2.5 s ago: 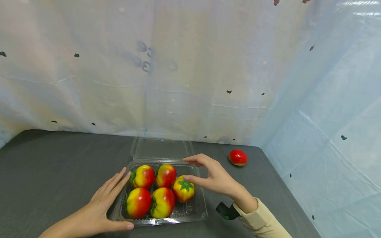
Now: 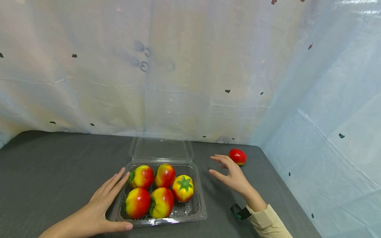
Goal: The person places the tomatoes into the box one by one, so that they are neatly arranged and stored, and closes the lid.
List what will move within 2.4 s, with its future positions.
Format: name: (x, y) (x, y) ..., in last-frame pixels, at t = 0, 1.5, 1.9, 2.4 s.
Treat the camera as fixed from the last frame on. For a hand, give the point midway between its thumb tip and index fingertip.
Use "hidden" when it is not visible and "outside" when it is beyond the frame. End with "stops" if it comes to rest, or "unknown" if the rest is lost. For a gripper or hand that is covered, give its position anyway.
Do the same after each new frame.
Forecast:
right hand: (207, 165) (217, 162) (221, 159) (223, 156)

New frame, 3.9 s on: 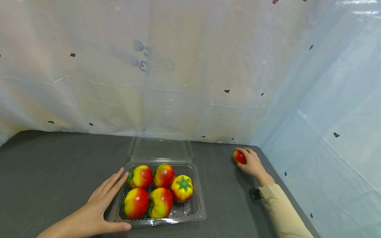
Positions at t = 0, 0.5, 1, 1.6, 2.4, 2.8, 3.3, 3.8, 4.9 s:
red and yellow tomato: (240, 157) (242, 157) (241, 156) (238, 155) (231, 155) (225, 157) (219, 159) (213, 165) (197, 188)
right hand: (236, 156) (238, 157) (237, 155) (233, 154) (226, 156) (221, 158) (215, 161) (210, 165) (197, 187)

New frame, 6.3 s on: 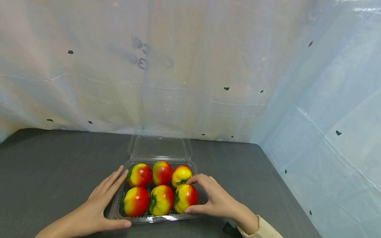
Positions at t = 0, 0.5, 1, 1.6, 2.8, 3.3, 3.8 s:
right hand: (184, 198) (185, 193) (190, 173) (190, 164) (187, 152) stops

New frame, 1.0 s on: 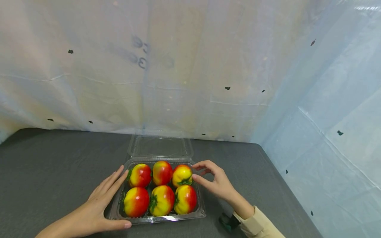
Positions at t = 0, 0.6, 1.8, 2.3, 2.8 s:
right hand: (190, 173) (191, 164) (187, 152) stops

